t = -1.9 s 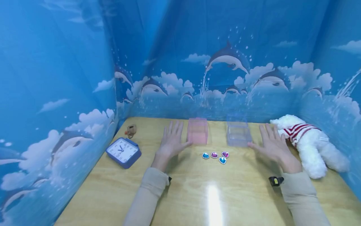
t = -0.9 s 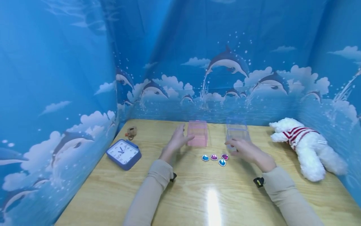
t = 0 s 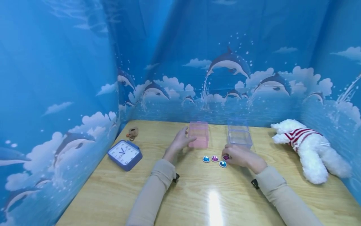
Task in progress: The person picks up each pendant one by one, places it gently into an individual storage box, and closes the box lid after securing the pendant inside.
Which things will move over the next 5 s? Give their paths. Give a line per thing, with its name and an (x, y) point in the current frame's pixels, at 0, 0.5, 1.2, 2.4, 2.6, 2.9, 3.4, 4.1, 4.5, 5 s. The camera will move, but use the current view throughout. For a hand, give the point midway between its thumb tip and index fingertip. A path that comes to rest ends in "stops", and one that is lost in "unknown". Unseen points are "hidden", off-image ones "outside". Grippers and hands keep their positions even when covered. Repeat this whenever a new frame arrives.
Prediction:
pink gem pendant: (226, 158) (227, 155) (219, 144) (202, 132) (199, 132) (198, 132) (197, 134) stops
right hand: (224, 160) (225, 158) (219, 147) (199, 135) (196, 137) (195, 135) (195, 134) (208, 129) (212, 143) (212, 156)

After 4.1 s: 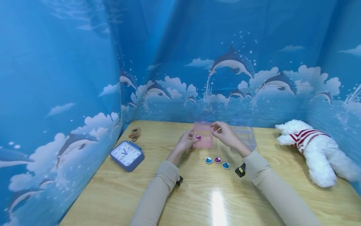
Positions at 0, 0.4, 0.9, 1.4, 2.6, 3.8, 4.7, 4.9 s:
pink gem pendant: (218, 160) (218, 160) (218, 160) (218, 160) (213, 142) (207, 134) (205, 137) (205, 141)
right hand: (210, 130) (214, 144) (215, 157) (216, 161) (211, 144) (205, 135) stops

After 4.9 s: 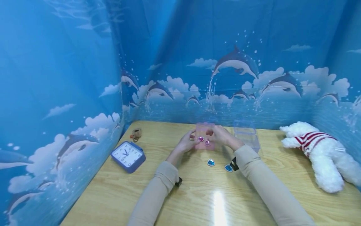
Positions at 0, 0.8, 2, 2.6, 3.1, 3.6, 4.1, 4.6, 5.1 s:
blue gem pendant: (228, 168) (228, 168) (228, 168) (228, 168) (228, 168) (230, 168) (229, 165) (229, 156) (232, 144)
left hand: (197, 135) (197, 135) (214, 136) (232, 159) (232, 170) (231, 170) (229, 167) (232, 158) (234, 146)
right hand: (207, 137) (242, 125) (244, 141) (249, 142) stops

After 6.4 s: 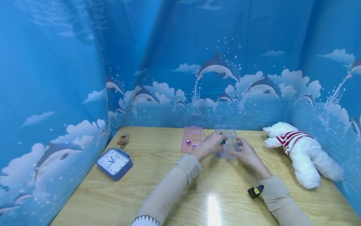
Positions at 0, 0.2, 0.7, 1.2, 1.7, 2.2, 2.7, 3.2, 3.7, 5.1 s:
blue gem pendant: (198, 166) (198, 166) (198, 166) (198, 166) (198, 166) (198, 166) (198, 166) (198, 166) (198, 165) (209, 152)
left hand: (225, 143) (225, 143) (224, 143) (225, 144) (223, 141) (214, 146) (205, 157) (202, 167) (201, 167) (211, 154)

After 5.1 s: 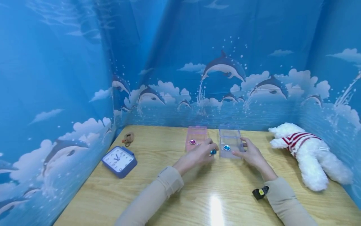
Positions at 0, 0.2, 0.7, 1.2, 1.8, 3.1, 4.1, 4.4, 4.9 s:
blue gem pendant: (213, 152) (215, 149) (223, 144) (227, 142) (231, 143) (233, 146) (235, 150) stops
left hand: (216, 154) (217, 152) (225, 147) (230, 145) (233, 145) (235, 147) (218, 127) stops

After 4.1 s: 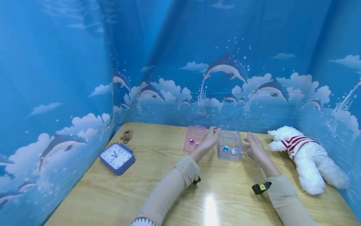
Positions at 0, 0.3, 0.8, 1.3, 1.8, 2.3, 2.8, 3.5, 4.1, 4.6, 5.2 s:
left hand: (218, 127) (220, 129) (220, 129) (221, 126) (222, 129) (224, 134) (225, 139) (227, 139) (202, 123) (188, 126) (188, 127)
right hand: (250, 132) (245, 128) (245, 128) (244, 127) (244, 131) (243, 135) (242, 140) (242, 140) (231, 126) (208, 126) (206, 127)

